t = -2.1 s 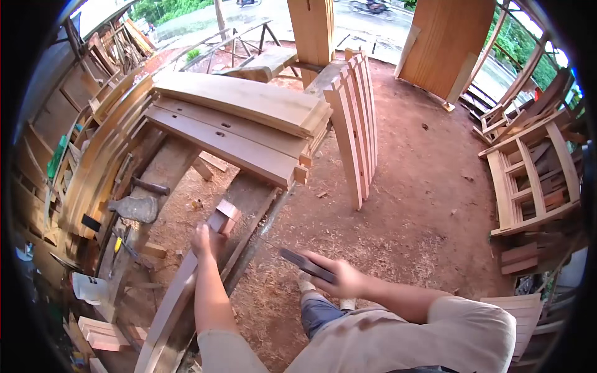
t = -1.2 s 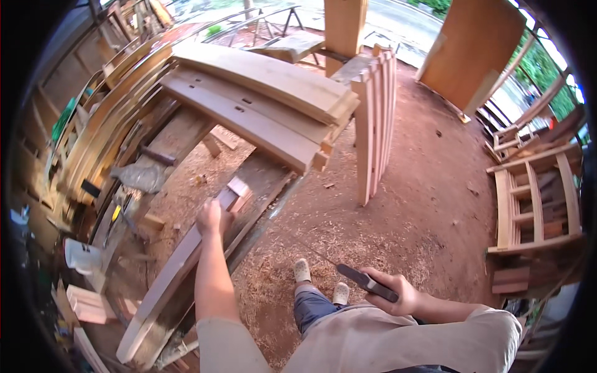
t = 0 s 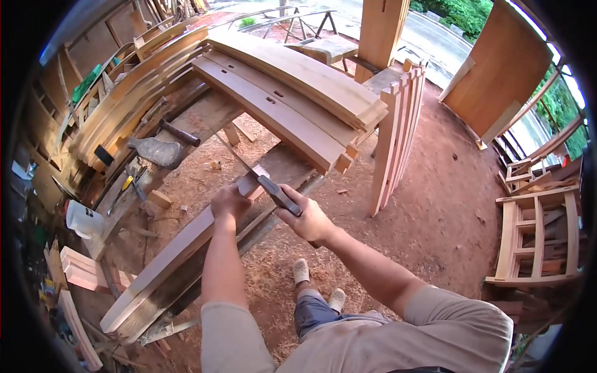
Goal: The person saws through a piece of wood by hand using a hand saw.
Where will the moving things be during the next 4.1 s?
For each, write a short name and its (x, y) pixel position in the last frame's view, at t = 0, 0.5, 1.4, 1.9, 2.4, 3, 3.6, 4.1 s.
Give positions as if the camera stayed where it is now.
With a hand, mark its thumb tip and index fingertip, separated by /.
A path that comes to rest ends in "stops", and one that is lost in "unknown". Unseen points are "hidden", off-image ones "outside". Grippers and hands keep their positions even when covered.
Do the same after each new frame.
hand saw: (262, 180) (311, 230) (260, 173) (296, 209) (291, 211) (264, 181) (259, 170) (309, 228)
left hand: (248, 199)/(239, 193) (239, 195)/(233, 193) (248, 193)/(243, 188) (238, 186)/(238, 189) (238, 190)/(236, 188) (241, 194)/(241, 191) (250, 192)/(242, 186) (230, 189)/(230, 191)
right hand: (279, 214)/(282, 187) (353, 271)/(346, 245) (285, 208)/(285, 186) (327, 247)/(326, 221) (322, 250)/(321, 224) (287, 213)/(284, 192) (280, 196)/(277, 176) (343, 265)/(338, 241)

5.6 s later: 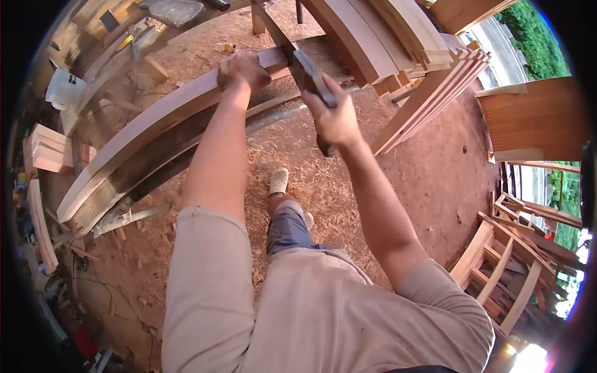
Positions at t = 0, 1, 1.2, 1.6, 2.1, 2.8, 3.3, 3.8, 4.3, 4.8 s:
hand saw: (296, 58) (303, 96) (349, 193) (294, 60) (304, 77) (302, 78) (342, 191) (320, 147) (294, 67) (323, 140)
left hand: (258, 60)/(255, 62) (250, 70)/(247, 68) (248, 60)/(245, 64) (260, 74)/(252, 66) (258, 60)/(256, 59) (260, 66)/(254, 62) (242, 68)/(239, 68) (246, 74)/(240, 65) (252, 70)/(251, 68) (244, 69)/(242, 68)
right hand: (308, 99)/(311, 82) (320, 155)/(334, 119) (373, 266)/(383, 234) (306, 104)/(315, 81) (319, 128)/(330, 103) (312, 121)/(323, 96) (361, 251)/(365, 221) (337, 204)/(346, 175) (311, 113)/(317, 89) (345, 201)/(350, 173)

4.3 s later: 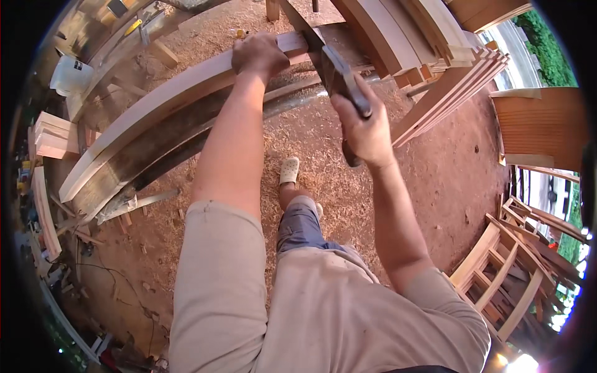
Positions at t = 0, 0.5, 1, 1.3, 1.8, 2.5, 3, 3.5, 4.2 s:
hand saw: (320, 51) (344, 130) (360, 176) (322, 51) (357, 149) (336, 106) (361, 210) (330, 112) (312, 43)
long wooden beam: (157, 98) (154, 98) (159, 98) (163, 90) (160, 97) (161, 93) (171, 89) (181, 83) (174, 88)
left hand: (274, 52)/(272, 50) (265, 51)/(263, 50) (263, 50)/(261, 50) (280, 44)/(279, 44) (269, 53)/(267, 50) (263, 42)/(261, 45) (268, 62)/(254, 48) (263, 64)/(245, 46) (257, 64)/(240, 55)
right hand: (336, 100)/(343, 76) (363, 195)/(370, 166) (375, 245)/(383, 215) (339, 99)/(344, 78) (379, 218)/(386, 184) (356, 170)/(364, 137) (372, 257)/(382, 223) (332, 182)/(345, 147) (309, 84)/(318, 66)

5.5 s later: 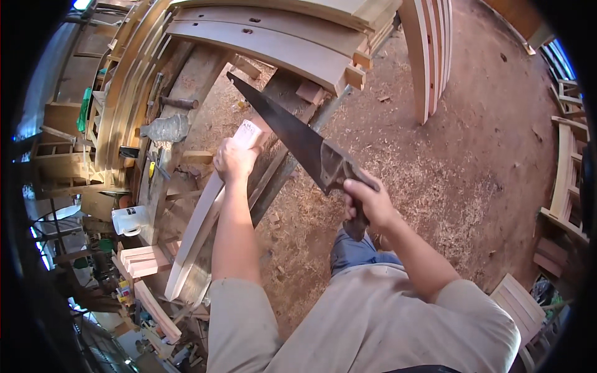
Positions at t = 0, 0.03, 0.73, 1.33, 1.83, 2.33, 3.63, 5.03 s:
hand saw: (306, 145) (306, 148) (269, 126) (378, 191) (371, 157) (384, 162) (372, 146) (310, 166)
long wooden beam: (205, 205) (207, 205) (203, 209) (205, 208) (205, 214) (215, 201) (226, 220) (229, 215)
left hand: (257, 149)/(237, 147) (259, 150)/(236, 147) (255, 155)/(233, 151) (260, 147)/(240, 142) (259, 141)/(241, 135) (241, 176)/(220, 175) (292, 134)/(278, 125) (237, 229)/(210, 227)
right hand: (347, 185)/(342, 176) (348, 179)/(341, 177) (302, 157)/(301, 134) (409, 245)/(411, 207) (398, 204)/(401, 172) (404, 209)/(409, 177) (401, 230)/(413, 199) (346, 222)/(351, 189)

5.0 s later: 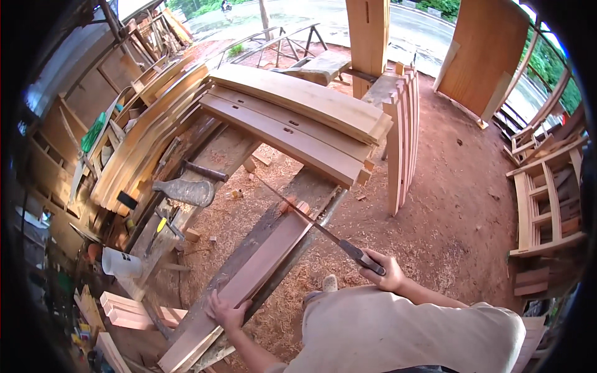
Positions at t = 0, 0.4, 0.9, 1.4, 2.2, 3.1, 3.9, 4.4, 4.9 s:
hand saw: (331, 236) (321, 221) (352, 223) (362, 225) (358, 220) (345, 228) (340, 227) (325, 214) (299, 193)
long wooden beam: (244, 280) (233, 276) (236, 278) (235, 270) (226, 276) (228, 260) (226, 263) (224, 270) (220, 271)
left hand: (244, 297)/(216, 292) (247, 289)/(220, 281) (247, 282)/(222, 278) (242, 285)/(221, 282) (257, 191)/(255, 201) (278, 191)/(255, 207) (275, 194)/(251, 210) (260, 197)/(251, 206) (258, 202)/(251, 207)
right hand: (360, 273)/(360, 251) (355, 261)/(353, 244) (394, 259)/(391, 251) (396, 264)/(393, 239) (395, 260)/(395, 230) (379, 263)/(375, 232) (375, 258)/(371, 231) (358, 244)/(352, 220) (328, 219)/(323, 200)

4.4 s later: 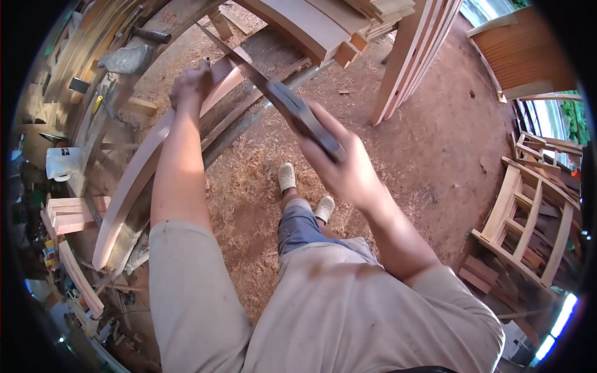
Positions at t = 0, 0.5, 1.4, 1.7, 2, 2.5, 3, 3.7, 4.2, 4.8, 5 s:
hand saw: (266, 86) (236, 49) (317, 158) (248, 51) (329, 172) (305, 151) (208, 54) (265, 74) (332, 175) (340, 188) (261, 72)
long wooden beam: (147, 151) (144, 152) (146, 146) (151, 139) (146, 142) (143, 150) (137, 171) (155, 144) (146, 154) (145, 155) (150, 141)
left hand: (203, 59)/(194, 71) (200, 65)/(195, 72) (194, 68)/(188, 76) (202, 62)/(197, 72) (193, 64)/(189, 75) (194, 68)/(188, 75) (189, 80)/(187, 85) (214, 60)/(210, 73) (197, 69)/(194, 81) (198, 67)/(192, 79) (210, 56)/(206, 68)
right hand: (305, 147)/(309, 106) (270, 96)/(273, 67) (364, 234)/(368, 191) (276, 96)/(281, 68) (370, 241)/(376, 199) (340, 214)/(345, 173) (227, 93)/(239, 55) (298, 130)/(300, 96) (370, 242)/(368, 206) (378, 255)/(376, 220) (297, 129)/(299, 97)

